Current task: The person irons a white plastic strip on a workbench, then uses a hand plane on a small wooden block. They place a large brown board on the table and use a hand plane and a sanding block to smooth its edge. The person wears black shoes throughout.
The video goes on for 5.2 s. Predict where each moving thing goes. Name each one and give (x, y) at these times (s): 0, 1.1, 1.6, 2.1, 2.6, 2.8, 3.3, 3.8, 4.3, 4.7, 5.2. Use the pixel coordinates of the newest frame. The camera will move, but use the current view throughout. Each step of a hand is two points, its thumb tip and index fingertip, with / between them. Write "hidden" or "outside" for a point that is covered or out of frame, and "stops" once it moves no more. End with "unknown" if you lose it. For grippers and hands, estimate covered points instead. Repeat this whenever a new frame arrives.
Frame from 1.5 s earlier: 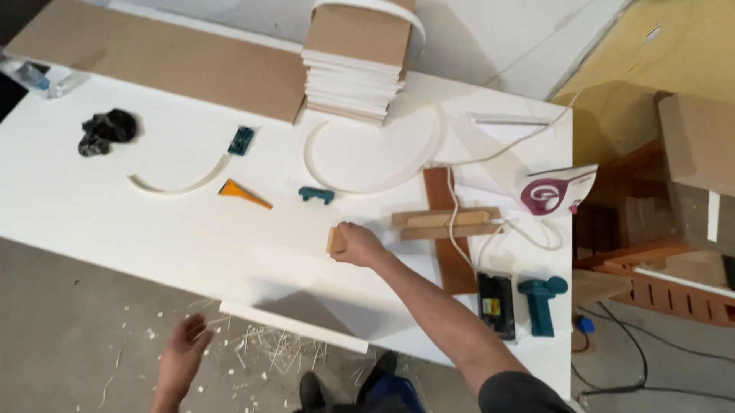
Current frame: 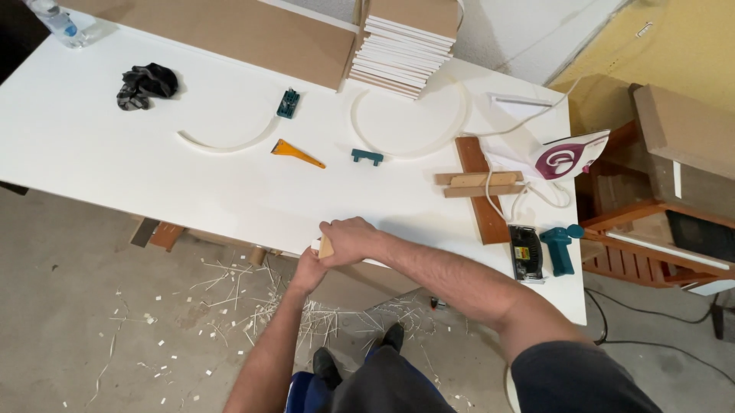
small wooden block: (326, 245) (447, 277) (369, 262) (318, 245) (373, 258) (410, 265) (454, 275) (369, 261) (320, 246) (376, 266) (446, 283)
large brown board with white edging: (365, 285) (371, 279) (353, 268) (360, 286) (360, 276) (366, 272) (369, 279) (356, 274) (356, 288) (357, 281) (372, 281)
right hand: (321, 266)/(328, 234) (445, 298)/(444, 264) (370, 280)/(369, 250) (313, 263)/(321, 231) (372, 275)/(372, 247) (408, 285)/(407, 253) (454, 295)/(451, 263) (368, 278)/(368, 249) (317, 264)/(320, 232) (378, 283)/(378, 254) (451, 305)/(449, 279)

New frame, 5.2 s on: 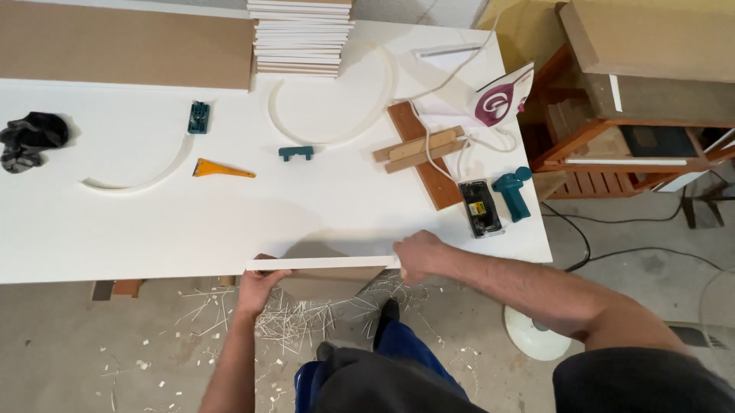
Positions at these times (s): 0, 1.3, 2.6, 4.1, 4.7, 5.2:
small wooden block: (399, 259) (414, 223) stops
large brown board with white edging: (327, 278) (323, 266) (339, 276) (305, 291) (308, 288) (339, 275)
teal end cutter with round knob: (512, 193) (512, 193) (258, 286) (250, 263) (160, 336) (147, 353)
left hand: (296, 273)/(282, 267) (252, 270)/(260, 260) (234, 260)/(248, 265) (249, 248)/(245, 256) (140, 343)/(147, 340) (136, 360)/(110, 337)
right hand: (407, 281)/(401, 254) (405, 244)/(398, 243) (278, 301)/(271, 279) (264, 280)/(277, 265) (259, 266)/(276, 254) (220, 310)/(232, 291)

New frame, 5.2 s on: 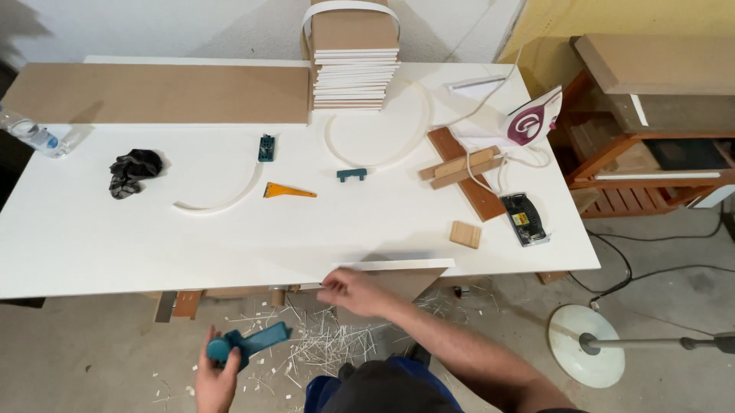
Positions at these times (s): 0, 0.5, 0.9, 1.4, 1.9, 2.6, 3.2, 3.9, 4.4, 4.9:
large brown board with white edging: (396, 281) (396, 281) (399, 287) (409, 288) (386, 283) (416, 271) stops
teal end cutter with round knob: (243, 343) (390, 245) (453, 233) (465, 251) (454, 264) (456, 261) (477, 237) (357, 285) (360, 293) (536, 257)
left hand: (237, 348)/(212, 328) (405, 267)/(394, 263) (450, 250)/(431, 239) (460, 270)/(441, 255) (434, 274)/(430, 259) (433, 269)/(427, 264) (462, 259)/(452, 245) (355, 300)/(352, 262) (379, 307)/(359, 282) (324, 261)/(312, 265)
right hand: (321, 295)/(323, 283) (374, 285)/(389, 263) (444, 286)/(451, 274) (444, 275)/(443, 281) (445, 278)/(441, 287) (458, 257)/(454, 268) (497, 240)/(483, 242) (368, 294)/(360, 281) (368, 315)/(368, 299) (518, 275)/(526, 272)

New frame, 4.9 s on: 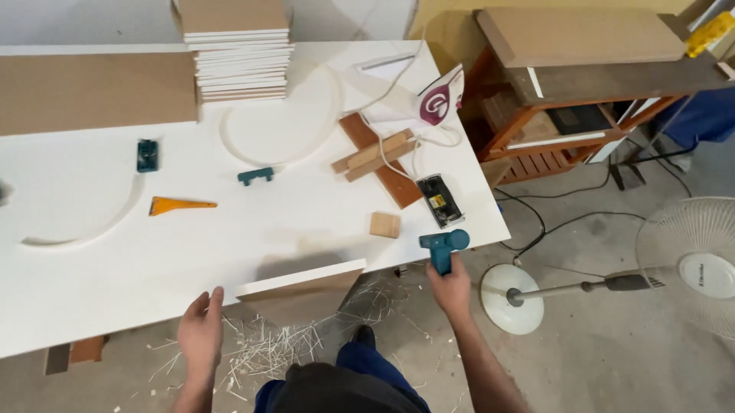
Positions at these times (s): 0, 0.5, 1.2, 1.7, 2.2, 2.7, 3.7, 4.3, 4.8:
small wooden block: (385, 225) (385, 225) (385, 225) (385, 225) (363, 209) (316, 176) stops
large brown board with white edging: (304, 293) (318, 270) (314, 268) (313, 279) (307, 281) (298, 296) (354, 284) (379, 273) (390, 271)
teal end cutter with round knob: (442, 248) (476, 194) (436, 145) stops
black sanding block: (440, 201) (440, 201) (432, 187) (421, 165) stops
left hand: (217, 289)/(208, 293) (223, 289)/(224, 302) (221, 294)/(225, 307) (226, 291)/(230, 305) (228, 292)/(232, 304) (232, 303)/(237, 310) (268, 350)/(254, 342) (419, 219)/(386, 238) (422, 215)/(392, 223)
right hand: (430, 265)/(439, 260) (468, 206)/(477, 207) (443, 204)/(453, 198) (404, 203)/(401, 199) (379, 223)/(381, 211) (335, 284)/(317, 280) (447, 259)/(436, 239) (547, 240)/(539, 253) (541, 228)/(532, 240)

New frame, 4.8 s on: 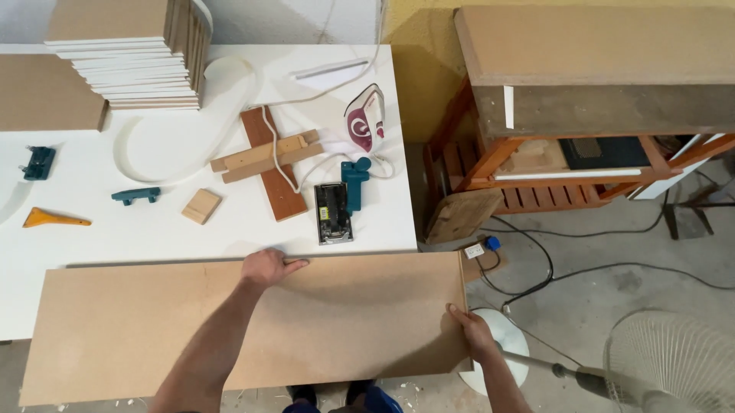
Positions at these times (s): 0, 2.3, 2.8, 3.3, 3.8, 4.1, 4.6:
large brown board with white edging: (253, 325) (245, 283) stops
small teal edge trimmer: (136, 195) (142, 199) (328, 280) (445, 272) (456, 320) (453, 320) (448, 319)
left hand: (307, 263)/(278, 266) (152, 221)/(160, 205) (296, 267)/(305, 251) (366, 263)/(358, 247) (384, 258)/(360, 232) stops
right hand: (450, 305)/(447, 314) (348, 353)/(356, 348) (331, 286)/(335, 243) (439, 274)/(448, 259) (452, 323)/(455, 309) (449, 316)/(448, 305) (449, 313)/(449, 305)

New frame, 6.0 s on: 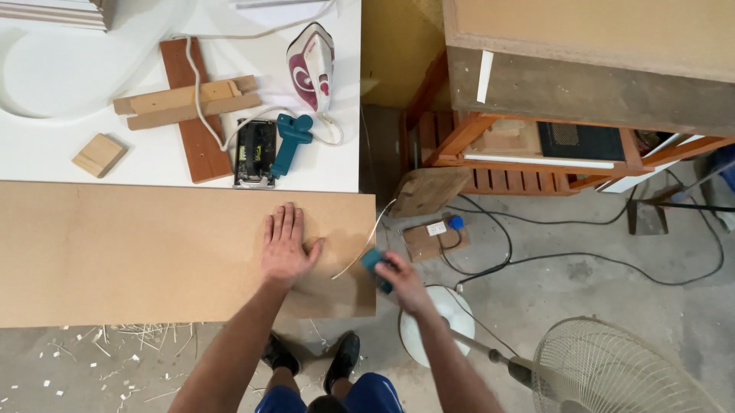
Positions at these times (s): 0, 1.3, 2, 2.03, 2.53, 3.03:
small teal edge trimmer: (378, 270) (382, 318) (382, 250) (381, 243) (415, 172) (424, 336)
left hand: (323, 242)/(299, 208) (323, 241)/(300, 209) (324, 244)/(301, 211) (324, 244)/(301, 211) (325, 244)/(302, 210) (373, 250)/(364, 237)
right hand: (378, 260)/(378, 253) (385, 313)/(385, 310) (381, 246)/(385, 241) (379, 238)/(384, 233) (416, 165)/(421, 164) (426, 329)/(428, 324)

